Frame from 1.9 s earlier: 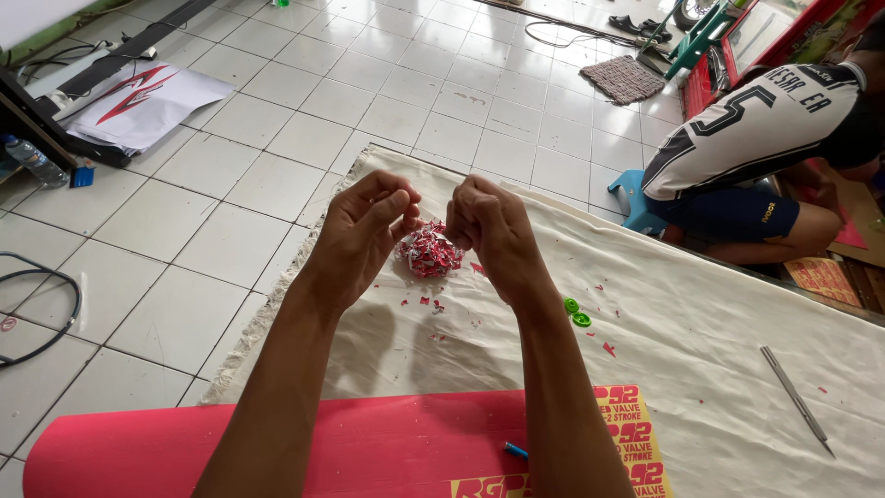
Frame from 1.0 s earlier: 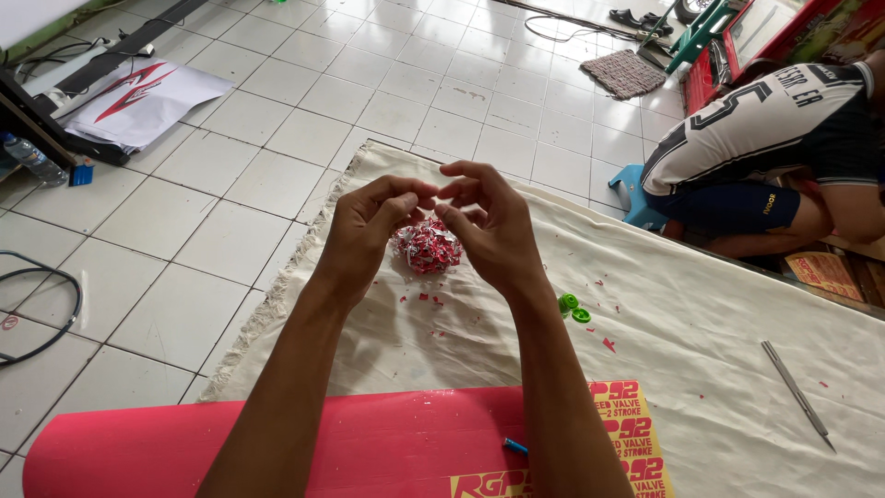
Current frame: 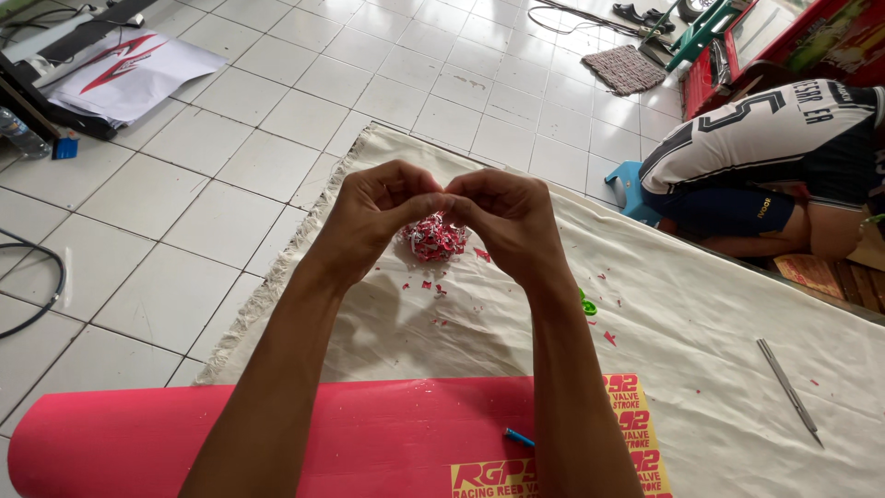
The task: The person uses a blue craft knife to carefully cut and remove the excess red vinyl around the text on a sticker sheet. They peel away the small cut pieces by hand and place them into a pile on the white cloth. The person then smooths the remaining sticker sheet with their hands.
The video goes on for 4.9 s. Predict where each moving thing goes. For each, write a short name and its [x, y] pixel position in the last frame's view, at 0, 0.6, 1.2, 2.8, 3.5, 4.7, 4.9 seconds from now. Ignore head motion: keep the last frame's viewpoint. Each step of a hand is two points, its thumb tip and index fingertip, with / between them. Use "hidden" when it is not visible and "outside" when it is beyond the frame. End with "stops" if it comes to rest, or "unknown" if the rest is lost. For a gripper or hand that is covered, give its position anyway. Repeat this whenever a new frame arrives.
left hand: [448, 202]/[444, 190] [453, 172]/[445, 177] [441, 221]/[438, 229] unknown
right hand: [438, 201]/[442, 195] [477, 161]/[483, 175] outside [763, 396]/[761, 395] [729, 406]/[733, 402] stops

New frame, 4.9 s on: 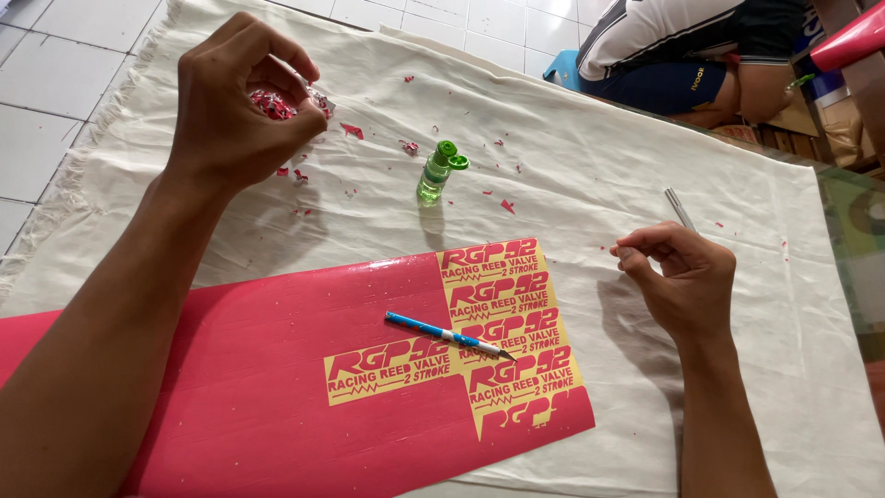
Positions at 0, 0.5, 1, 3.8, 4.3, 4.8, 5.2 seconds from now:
left hand: [307, 104]/[308, 81] [311, 103]/[310, 83] [401, 113]/[420, 40] unknown
right hand: [620, 253]/[624, 246] [622, 253]/[627, 245] [549, 189]/[572, 177] [691, 496]/[706, 437] [798, 471]/[786, 444] [729, 371]/[717, 383] [786, 151]/[701, 192]

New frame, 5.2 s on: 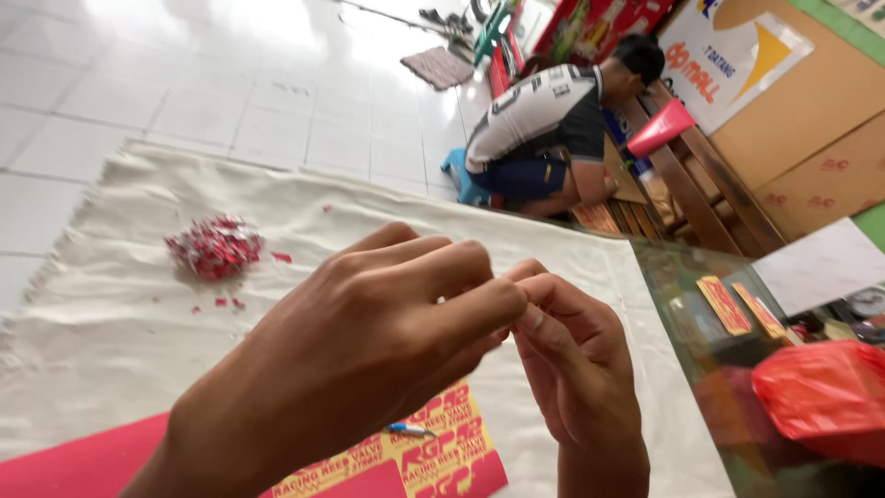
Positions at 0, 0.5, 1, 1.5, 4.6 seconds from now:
blue craft knife: [407, 430] [407, 430] [407, 430] [407, 430] [476, 303]
left hand: [494, 334]/[517, 302] [478, 222]/[462, 245] [492, 218]/[472, 233] [482, 244]/[481, 248] [150, 108]/[165, 106]
right hand: [521, 308]/[497, 325] [491, 243]/[470, 243] [497, 238]/[476, 228] [492, 244]/[472, 238] [477, 305]/[481, 300]

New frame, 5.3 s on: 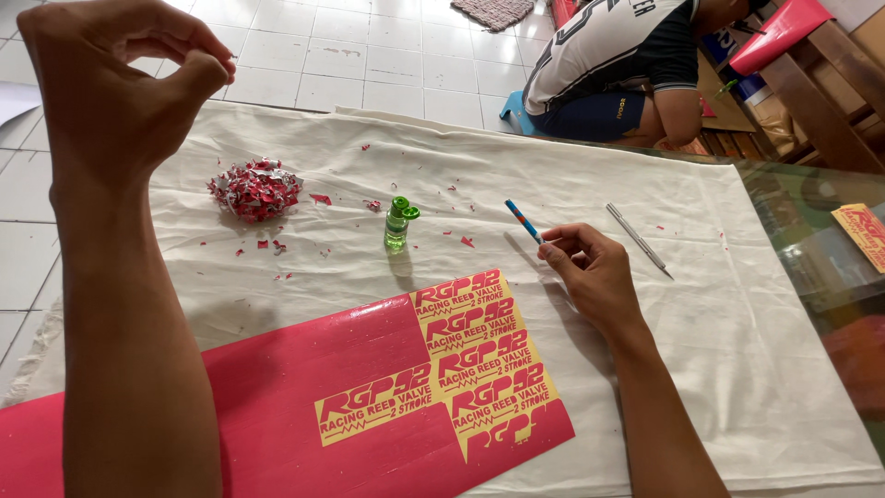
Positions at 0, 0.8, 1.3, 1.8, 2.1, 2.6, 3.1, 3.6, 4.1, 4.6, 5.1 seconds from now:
blue craft knife: [536, 238] [535, 234] [538, 242] [549, 245] [546, 246] [549, 237] [557, 240] [555, 254] stops
small green flip-cap bottle: [398, 224] [398, 224] [398, 224] [398, 224] [398, 224] [412, 173] [433, 244] stops
red vinyl sticker sheet: [283, 408] [283, 408] [283, 408] [283, 408] [283, 408] [283, 408] [283, 408] [276, 422] [293, 420] [302, 420] [278, 428]
left hand: [205, 56]/[230, 51] [213, 61]/[218, 90] unknown
right hand: [540, 249]/[541, 240] [540, 247]/[540, 240] [536, 249]/[542, 242] [545, 255]/[547, 248] [543, 253]/[546, 244] [549, 241]/[551, 239] [548, 249]/[559, 237] [480, 319]/[477, 291] stops

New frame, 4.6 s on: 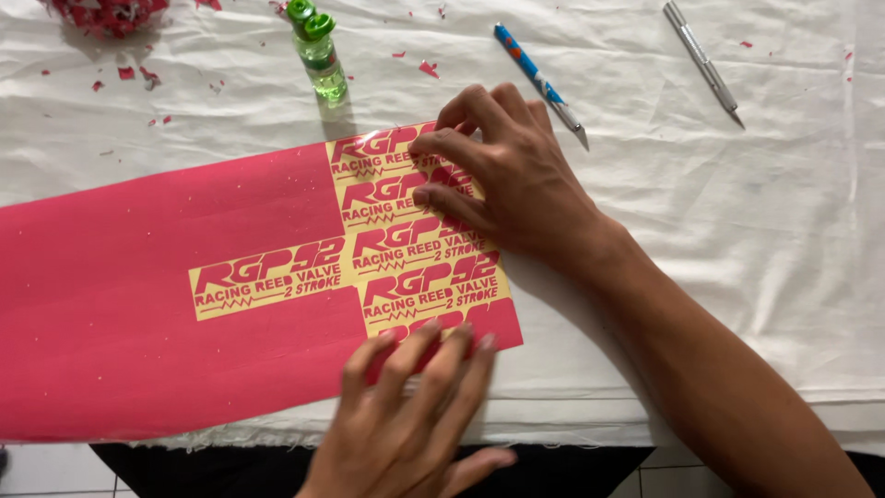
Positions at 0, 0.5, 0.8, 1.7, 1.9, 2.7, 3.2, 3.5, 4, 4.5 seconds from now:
blue craft knife: [542, 86] [542, 86] [542, 86] [542, 86] [542, 86] [542, 86] [542, 86] [565, 120] [736, 53] [597, 221]
red vinyl sticker sheet: [194, 290] [179, 295] [168, 299] [153, 285] [156, 294] [217, 285] stops
left hand: [527, 459]/[488, 346] [451, 464]/[394, 368] [527, 436]/[472, 349] [261, 355]/[173, 285] [213, 372]/[132, 298] [106, 390]/[105, 334] [219, 390]/[139, 324] [310, 374]/[288, 325] [316, 371]/[339, 294] [479, 392]/[490, 332]
right hand: [408, 199]/[417, 154] [409, 199]/[413, 152] [406, 200]/[410, 156] [303, 406]/[256, 267] [310, 416]/[255, 279] [286, 483]/[221, 327] [420, 211]/[417, 146] [567, 137]/[585, 127] [666, 134]/[655, 107] [554, 257]/[572, 238]

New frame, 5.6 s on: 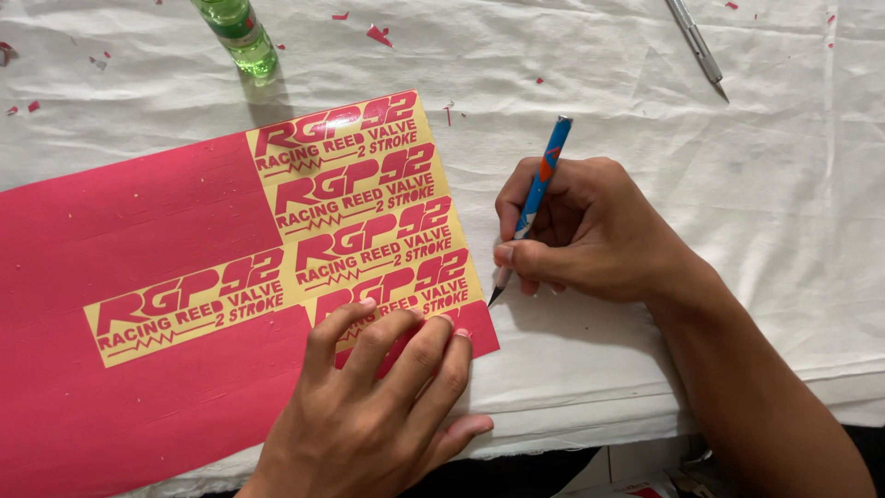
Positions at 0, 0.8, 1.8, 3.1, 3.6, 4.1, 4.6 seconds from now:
blue craft knife: [531, 209] [515, 236] [512, 239] [517, 231] [519, 231] [529, 262] [528, 255]
left hand: [497, 416]/[457, 344] [507, 425]/[490, 340] [508, 408]/[490, 340] [502, 411]/[479, 360] stops
right hand: [492, 255]/[514, 239] [481, 289]/[497, 264] [476, 285]/[499, 270] [477, 275]/[496, 265] [478, 281]/[497, 271] [492, 313]/[510, 300] [487, 306]/[506, 292]

